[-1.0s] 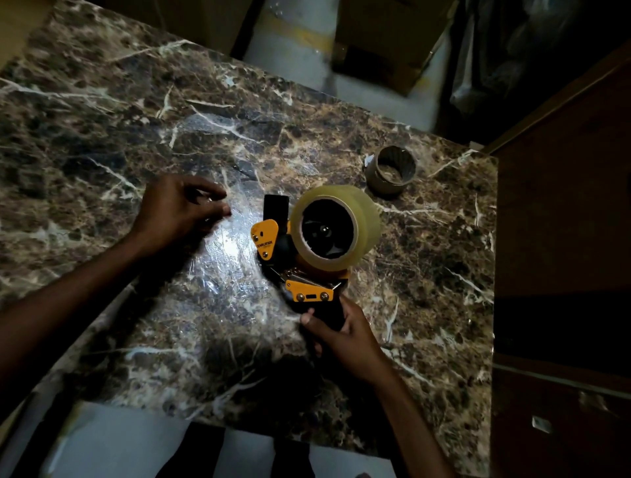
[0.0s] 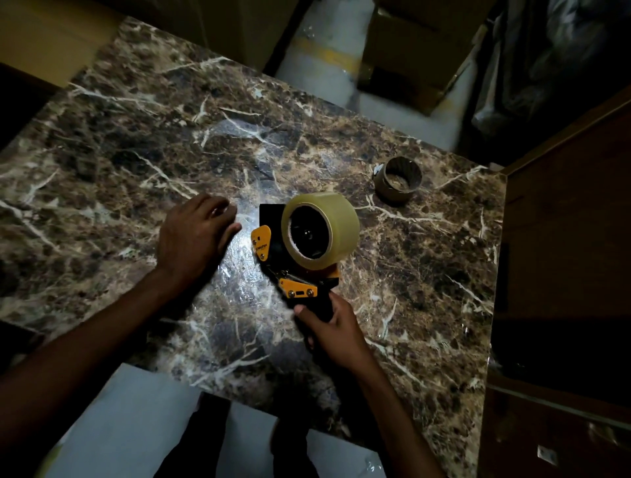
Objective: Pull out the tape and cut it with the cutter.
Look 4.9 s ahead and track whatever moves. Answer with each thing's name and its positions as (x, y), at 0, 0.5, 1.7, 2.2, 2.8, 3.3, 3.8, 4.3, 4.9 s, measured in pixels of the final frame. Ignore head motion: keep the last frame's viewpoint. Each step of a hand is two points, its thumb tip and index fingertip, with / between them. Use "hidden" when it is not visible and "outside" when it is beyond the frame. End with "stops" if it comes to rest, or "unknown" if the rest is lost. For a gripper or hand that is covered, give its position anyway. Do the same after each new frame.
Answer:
orange and black tape dispenser with clear tape roll: (301, 251) (303, 252) (303, 264) (340, 313) (341, 322) (340, 318) (360, 353) (400, 454) outside
left hand: (236, 221)/(230, 208) (248, 237)/(240, 214) (249, 265)/(262, 228) (259, 297)/(277, 249) (262, 311)/(281, 251) (274, 328)/(294, 267) (278, 340)/(302, 279) (309, 414)/(339, 349) outside/(376, 414)
right hand: (298, 303)/(296, 298) (296, 311)/(298, 297) (303, 320)/(302, 305) (344, 370)/(342, 353) (341, 373)/(339, 362) (338, 372)/(337, 365) (359, 407)/(355, 401) outside outside

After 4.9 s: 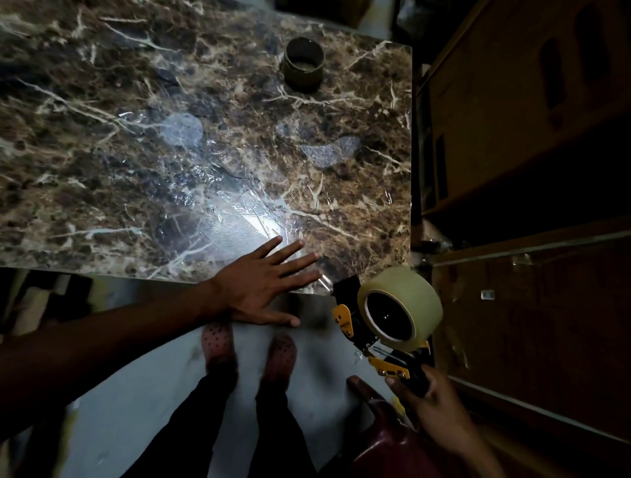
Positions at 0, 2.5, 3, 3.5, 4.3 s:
orange and black tape dispenser with clear tape roll: (384, 331) (379, 388) (425, 337) (382, 223) (371, 219)
right hand: (387, 379)/(385, 369) outside (392, 373)/(384, 396) (370, 253)/(355, 274) (363, 251)/(365, 266)

